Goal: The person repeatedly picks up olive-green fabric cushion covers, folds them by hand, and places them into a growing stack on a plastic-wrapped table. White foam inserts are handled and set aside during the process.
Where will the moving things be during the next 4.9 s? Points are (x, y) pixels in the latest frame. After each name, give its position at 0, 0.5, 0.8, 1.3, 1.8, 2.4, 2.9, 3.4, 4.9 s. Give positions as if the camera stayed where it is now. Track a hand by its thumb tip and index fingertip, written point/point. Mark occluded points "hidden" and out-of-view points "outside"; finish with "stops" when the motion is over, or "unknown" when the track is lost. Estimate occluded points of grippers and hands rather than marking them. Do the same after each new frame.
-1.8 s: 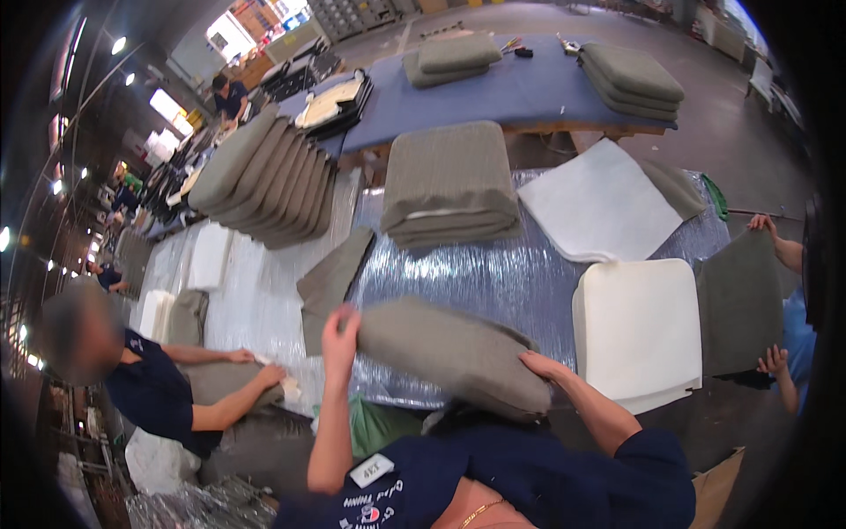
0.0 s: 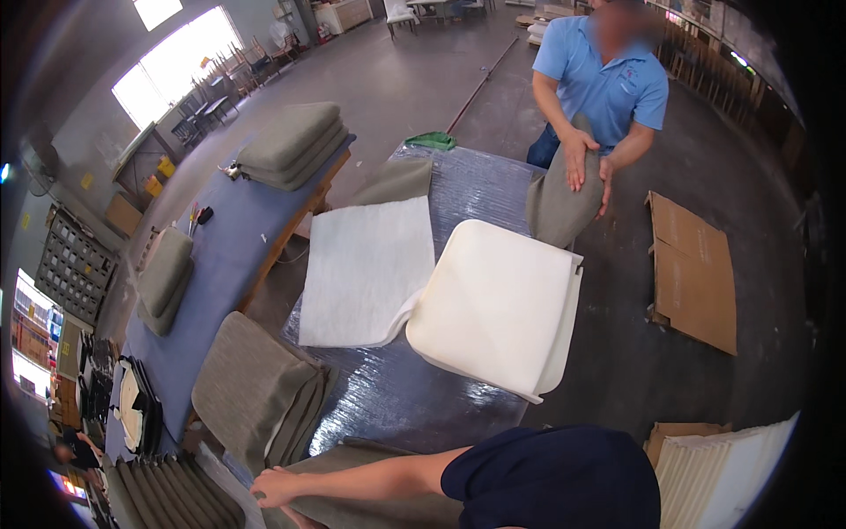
olive-green fabric-covered foam cushion: (370, 492) (363, 500) (375, 502) (379, 507) (368, 517) (344, 510) (342, 502) (372, 507) (353, 519)
left hand: (271, 468)/(268, 459) (276, 464)/(273, 460) (284, 473)/(279, 467) (276, 489)/(274, 483) (280, 494)/(265, 489) (317, 511)/(301, 515) (328, 514)/(294, 522) (307, 500)/(275, 508) outside
right hand: (266, 504)/(253, 495) (274, 474)/(267, 473) (314, 467)/(308, 455) (344, 455)/(340, 442) (364, 463)/(362, 448) (302, 501)/(286, 487) (369, 493)/(357, 477) (407, 464)/(396, 457) outside/(357, 516)

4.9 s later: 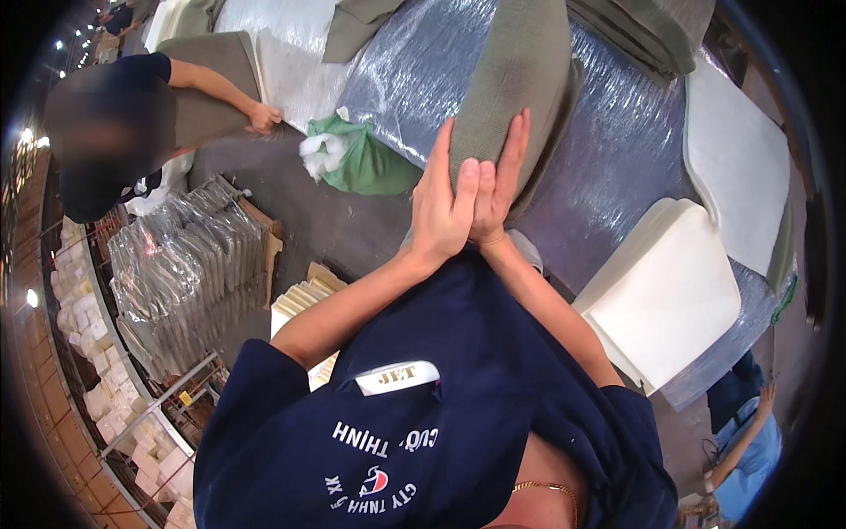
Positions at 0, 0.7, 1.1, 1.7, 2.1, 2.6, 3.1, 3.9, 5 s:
olive-green fabric-covered foam cushion: (516, 112) (518, 94) (526, 107) (508, 133) (485, 136) (512, 143) (529, 160) (500, 212) (499, 216)
left hand: (473, 166)/(450, 122) (513, 196)/(487, 120) (537, 211)/(508, 128) outside outside (366, 54)/(383, 69) (414, 77)/(425, 95) (469, 184)/(465, 158) (526, 156)/(524, 142)
right hand: (487, 166)/(518, 117) (543, 34)/(548, 2) (529, 66)/(559, 22) (542, 123)/(534, 66) (569, 245)/(597, 217) (692, 217)/(674, 204) (691, 226)/(666, 223) (556, 197)/(572, 201) (540, 153)/(545, 157)

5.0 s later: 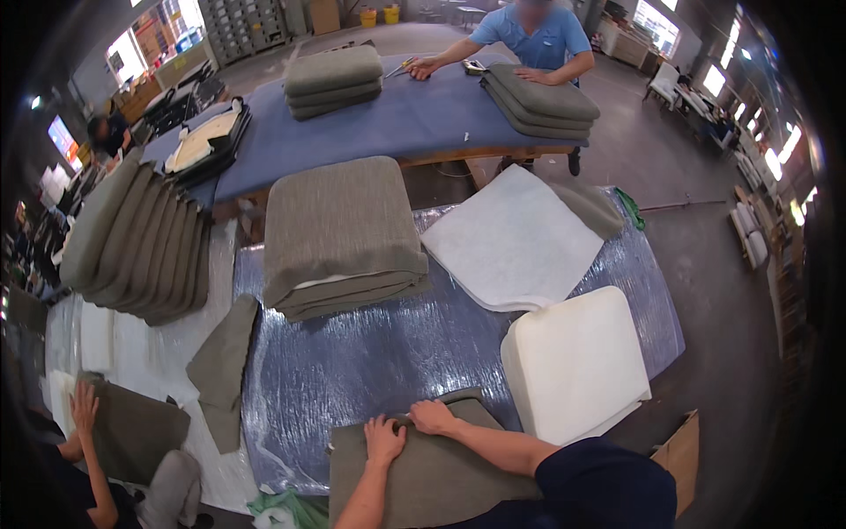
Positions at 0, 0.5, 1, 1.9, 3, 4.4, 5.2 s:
olive-green fabric-covered foam cushion: (430, 473) (424, 479) (418, 474) (352, 463) (343, 455) (305, 437) (298, 434)
left hand: (403, 425)/(394, 418) (404, 409)/(400, 422) (399, 397)/(396, 409) (328, 455)/(275, 425) (286, 377)/(265, 359) (227, 352)/(237, 351) (269, 321)/(268, 352)
right hand: (409, 414)/(415, 412) (408, 408)/(425, 417) (411, 396)/(423, 405) (413, 493)/(414, 479) (294, 367)/(283, 347) (238, 333)/(236, 312) (309, 375)/(300, 355)

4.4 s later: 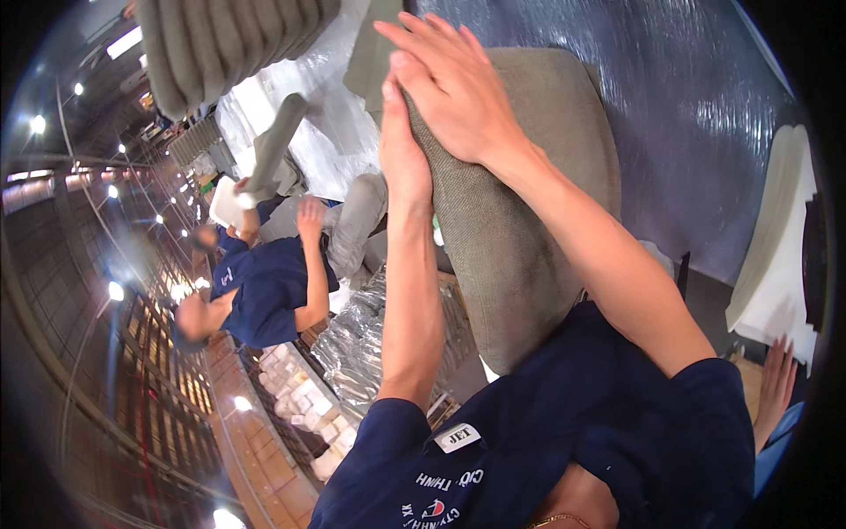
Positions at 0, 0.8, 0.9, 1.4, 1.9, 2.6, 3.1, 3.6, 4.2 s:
olive-green fabric-covered foam cushion: (516, 212) (509, 190) (520, 202) (522, 206) (583, 184) (515, 173) (523, 117) (589, 187) (591, 313)
left hand: (385, 89)/(408, 71) (447, 23)/(459, 66) (505, 8)/(491, 28) (464, 202)/(419, 146) (576, 110)/(537, 21) (431, 209)/(469, 167) (504, 256)/(443, 231) (521, 67)/outside (792, 253)/(715, 137)
right hand: (391, 62)/(383, 22) (534, 97)/(518, 58) (538, 88)/(524, 49) (409, 86)/(401, 44) (586, 100)/outside (473, 228)/(486, 155) (527, 207)/(505, 171) (495, 297)/(604, 240) (606, 374)/(632, 355)

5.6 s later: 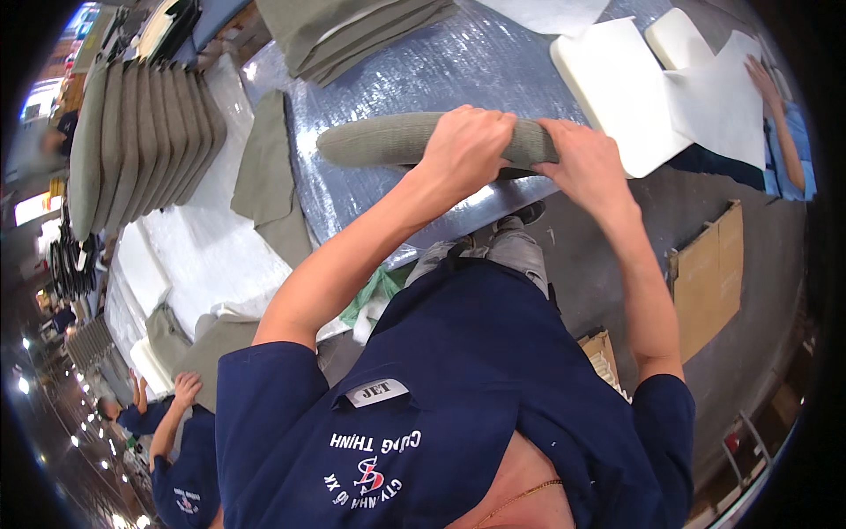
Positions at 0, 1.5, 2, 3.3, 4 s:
olive-green fabric-covered foam cushion: (430, 140) (446, 183) (434, 173) (433, 197) (455, 198)
left hand: (498, 164)/(506, 127) (491, 243)/(507, 207) (500, 224)/(508, 198) (482, 250)/(516, 203) (438, 135)/(432, 135)
right hand: (542, 168)/(542, 128) (477, 132)/(475, 121) (472, 121)/(479, 121) (478, 125)/(489, 133) (500, 126)/(509, 141)

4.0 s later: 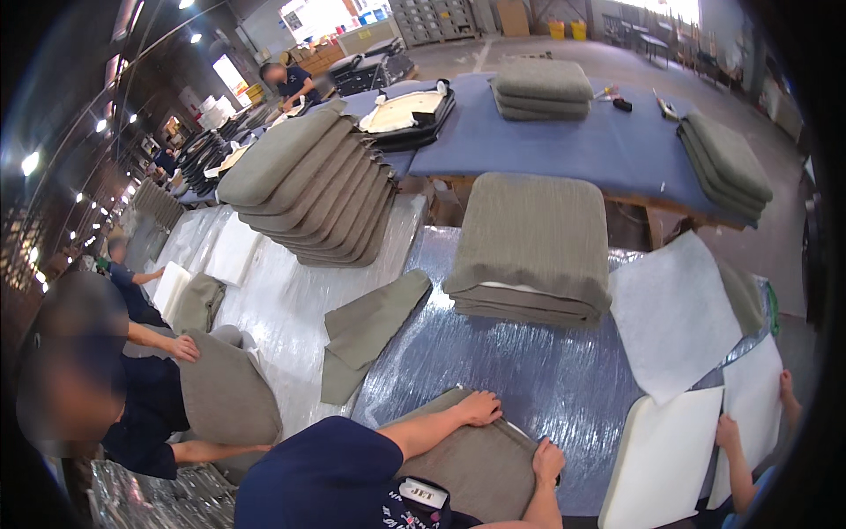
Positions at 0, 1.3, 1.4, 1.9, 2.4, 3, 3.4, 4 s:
olive-green fabric-covered foam cushion: (469, 463) (464, 472) (459, 477) (444, 497) (456, 527) (450, 527) (453, 523) (465, 528)
left hand: (500, 413)/(496, 407) (505, 394)/(497, 398) (483, 396)/(476, 390) (401, 425)/(380, 418) (507, 497)/(521, 483) outside/(526, 526) (535, 525)/(530, 522) (548, 527)/(535, 519)
right hand: (547, 437)/(545, 450) (554, 437)/(552, 449) (558, 436)/(556, 447) (510, 528)/(510, 517) (516, 527)/(512, 511) (514, 511)/(511, 500) (517, 524)/(516, 512) (536, 521)/(528, 509)

